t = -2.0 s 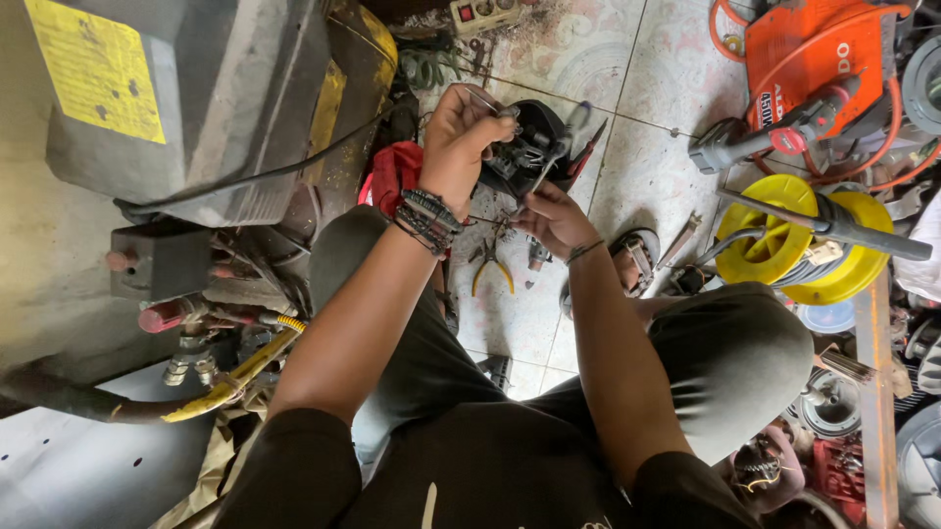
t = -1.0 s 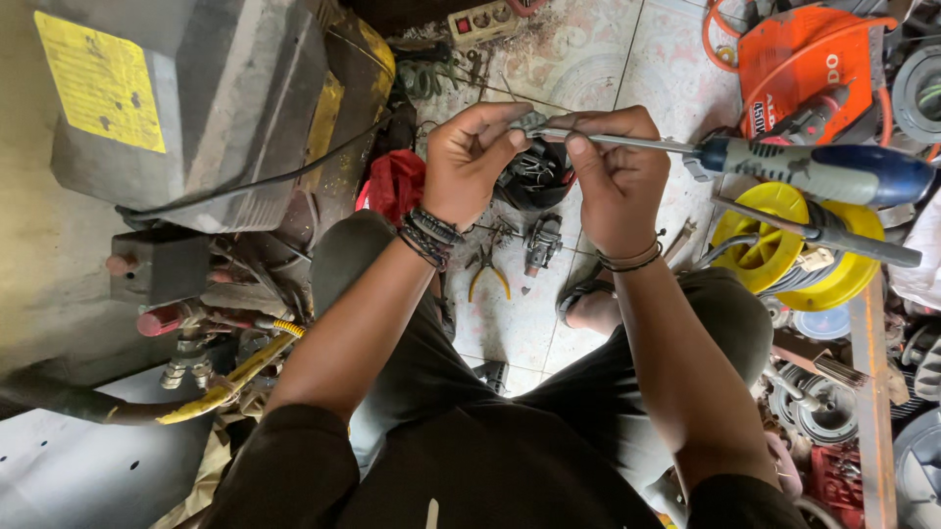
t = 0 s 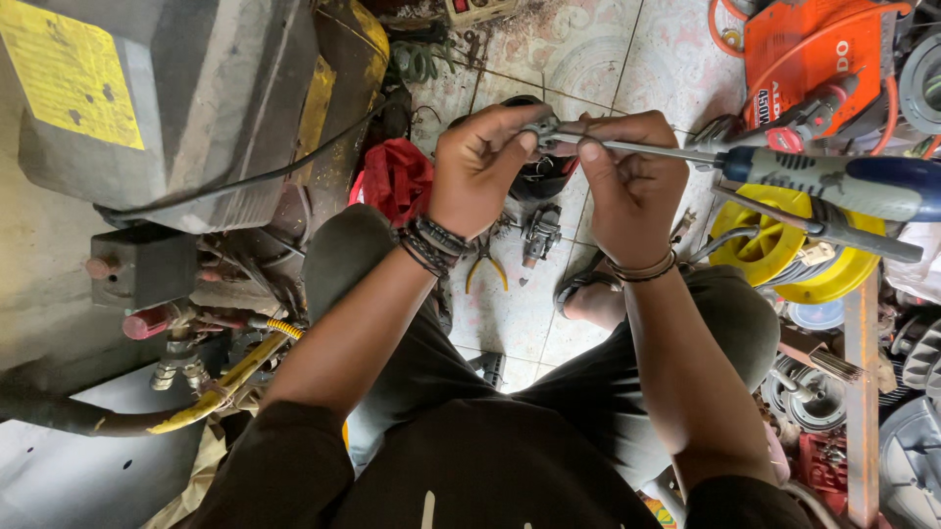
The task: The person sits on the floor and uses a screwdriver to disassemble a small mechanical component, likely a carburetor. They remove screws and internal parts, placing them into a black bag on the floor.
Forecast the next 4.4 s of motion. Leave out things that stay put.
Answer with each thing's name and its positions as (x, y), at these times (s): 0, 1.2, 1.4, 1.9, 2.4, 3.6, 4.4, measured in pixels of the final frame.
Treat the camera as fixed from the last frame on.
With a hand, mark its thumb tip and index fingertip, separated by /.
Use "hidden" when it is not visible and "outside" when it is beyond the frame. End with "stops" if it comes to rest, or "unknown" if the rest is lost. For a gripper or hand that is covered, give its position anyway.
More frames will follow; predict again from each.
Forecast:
blue and grey handled screwdriver: (732, 162) (687, 221) (670, 233) (678, 238) (650, 258) (739, 190) (699, 218)
small grey mechanical component: (541, 129) (539, 141) (536, 143) (537, 148) (543, 153) (545, 168) (542, 161)
left hand: (534, 134)/(545, 107) (525, 135)/(539, 115) (524, 138)/(538, 117) (524, 141)/(538, 120) (531, 148)/(545, 124) (537, 157)/(556, 139) (528, 153)/(546, 135)
right hand: (586, 141)/(591, 138) (573, 151)/(570, 148) (563, 155)/(562, 154) (564, 159)/(567, 160) (562, 164)/(562, 164) (586, 169)/(595, 160) (573, 165)/(578, 167)

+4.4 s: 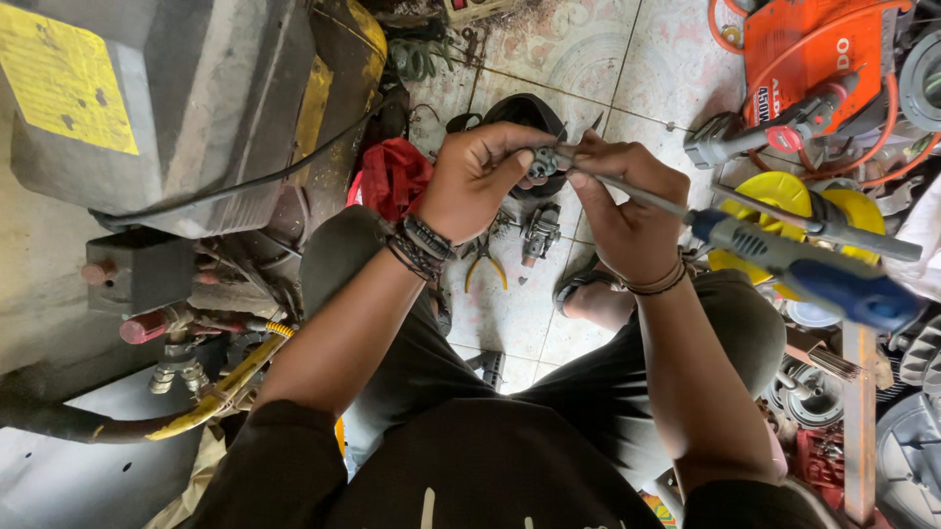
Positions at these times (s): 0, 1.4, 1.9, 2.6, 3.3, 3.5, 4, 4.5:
blue and grey handled screwdriver: (701, 222) (649, 274) (635, 275) (739, 199) (730, 180) (734, 181) (747, 192) (755, 194)
small grey mechanical component: (543, 163) (545, 154) (544, 158) (548, 162) (557, 187) (559, 186) (556, 177) (552, 169)
left hand: (528, 155)/(546, 137) (529, 147)/(546, 127) (531, 147)/(547, 127) (534, 150)/(563, 118) (537, 181)/(587, 158) (538, 177)/(590, 151) (545, 177)/(576, 145) (546, 171)/(570, 134)
right hand: (574, 168)/(579, 170) (568, 174)/(564, 169) (562, 175)/(559, 167) (604, 167)/(611, 162) (589, 190)/(597, 186) (588, 189)/(596, 184) (591, 183)/(602, 178) (603, 180)/(613, 172)

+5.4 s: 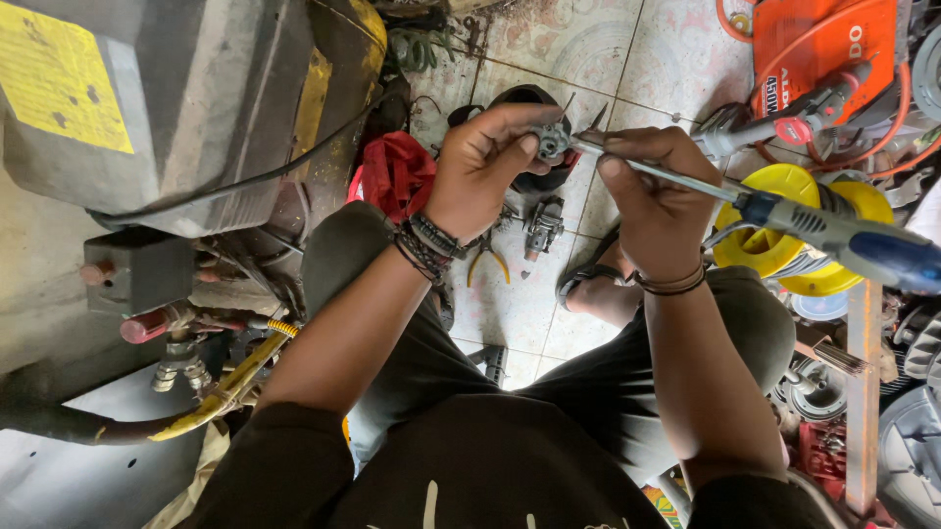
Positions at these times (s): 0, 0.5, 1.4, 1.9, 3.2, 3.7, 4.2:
blue and grey handled screwdriver: (748, 203) (726, 224) (724, 241) (725, 224) (711, 238) (754, 214) (741, 209)
small grey mechanical component: (551, 140) (559, 159) (561, 147) (551, 142) (550, 153) (556, 152) (557, 168)
left hand: (536, 135)/(553, 104) (548, 153)/(561, 125) (546, 148)/(552, 123) (535, 138)/(544, 103) (536, 143)/(549, 120) (541, 151)/(559, 124) (550, 168)/(579, 134)
right hand: (610, 157)/(619, 152) (583, 163)/(594, 159) (601, 154)/(608, 148) (598, 162)/(597, 152) (585, 169)/(584, 166) (615, 161)/(613, 155) (600, 170)/(597, 164)

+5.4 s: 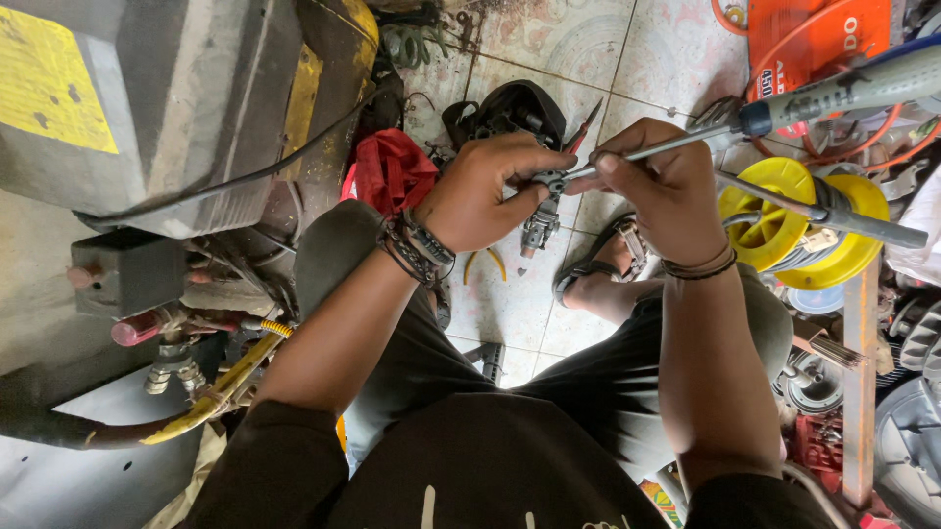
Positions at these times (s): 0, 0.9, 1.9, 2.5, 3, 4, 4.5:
blue and grey handled screwdriver: (745, 122) (732, 142) (729, 142) (721, 144) (727, 149) (740, 178) (678, 227)
small grey mechanical component: (550, 184) (553, 179) (551, 176) (554, 177) (554, 172) (544, 148) (553, 145)
left hand: (542, 184)/(574, 160) (545, 185)/(576, 158) (542, 180)/(571, 152) (544, 181)/(569, 155) (545, 177)/(569, 149) (538, 150)/(538, 131) (544, 146)/(552, 114)
right hand: (596, 158)/(591, 161) (580, 167)/(576, 167) (581, 161)/(578, 163) (577, 163)/(573, 160) (583, 160)/(577, 158) (593, 150)/(593, 141) (582, 160)/(577, 154)

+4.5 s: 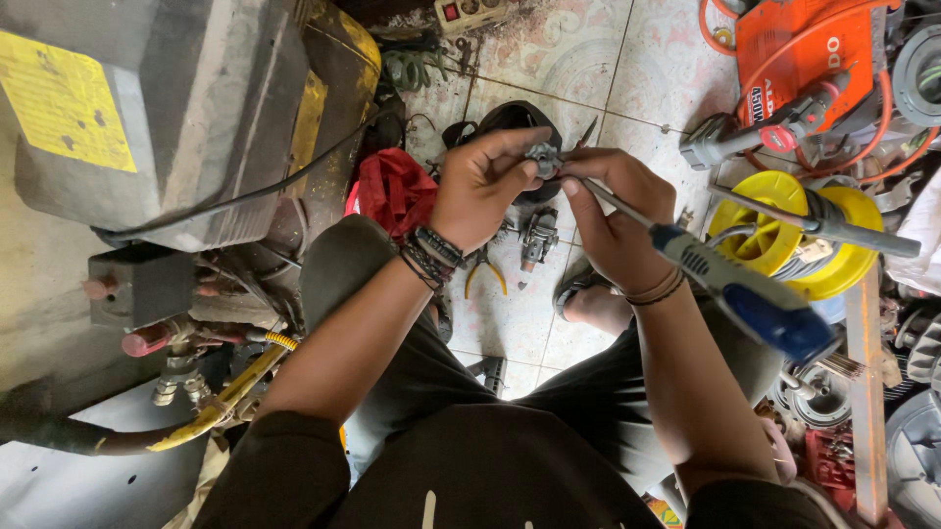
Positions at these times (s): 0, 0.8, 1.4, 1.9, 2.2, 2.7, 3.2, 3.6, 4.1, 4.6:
blue and grey handled screwdriver: (663, 235) (641, 270) (678, 239) (686, 234) (681, 234) (665, 252) (648, 265) (642, 269) (608, 288) (597, 289)
small grey mechanical component: (544, 160) (539, 155) (531, 154) (534, 155) (534, 149) (527, 140) (527, 141) (541, 146) (528, 143) (526, 146)
left hand: (536, 161)/(543, 131) (530, 160)/(537, 132) (521, 146)/(522, 124) (523, 148)/(526, 127) (522, 146)/(525, 125) (523, 150)/(520, 113) (525, 152)/(514, 119) (539, 161)/(535, 124) (525, 157)/(515, 128) (527, 158)/(512, 131)
right hand: (571, 173)/(566, 168) (563, 179)/(559, 174) (571, 174)/(565, 172) (571, 179)/(568, 176) (570, 177)/(565, 173) (569, 172)/(560, 170) (566, 174)/(559, 167) (569, 166)/(568, 157) (550, 177)/(551, 167) (544, 181)/(547, 169)

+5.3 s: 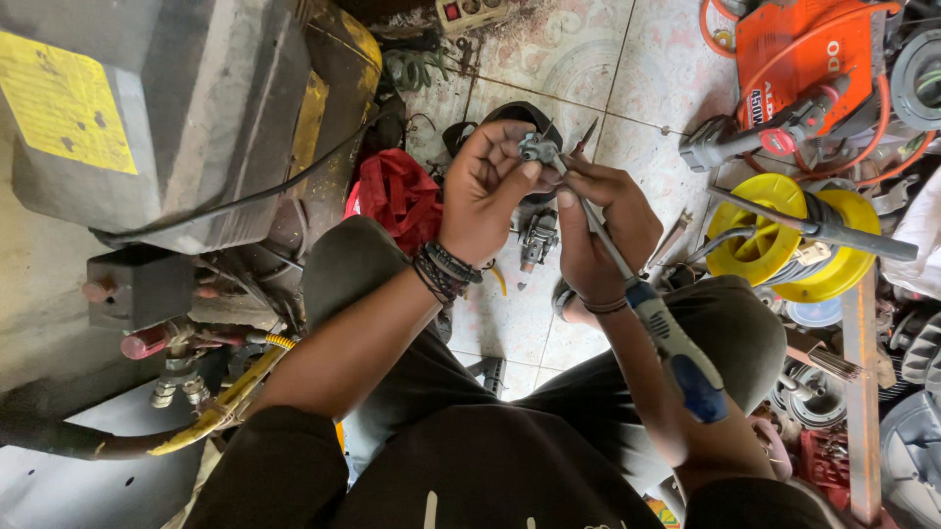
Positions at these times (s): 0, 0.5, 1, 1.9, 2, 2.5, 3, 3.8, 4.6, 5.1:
blue and grey handled screwdriver: (638, 291) (712, 256) (741, 224) (749, 220) (751, 216) (741, 220) (733, 230) (678, 267) (684, 262) (677, 265)
small grey mechanical component: (540, 150) (547, 156) (555, 162) (552, 164) (553, 164) (555, 168) (547, 153) stops
left hand: (534, 165)/(530, 130) (538, 173)/(546, 132) (543, 177)/(556, 138) (543, 175)/(557, 138) (544, 174)/(558, 137) (545, 177)/(559, 140) (539, 164)/(546, 127) (528, 156)/(539, 131) (533, 156)/(543, 136) (527, 152)/(535, 132)
right hand: (568, 190)/(568, 179) (603, 183)/(605, 177) (611, 180)/(613, 183) (621, 175)/(621, 181) (622, 174)/(620, 181) (620, 174)/(620, 182) (615, 178)/(617, 179) (573, 189)/(567, 181) (577, 189)/(572, 184) (569, 191)/(566, 188)

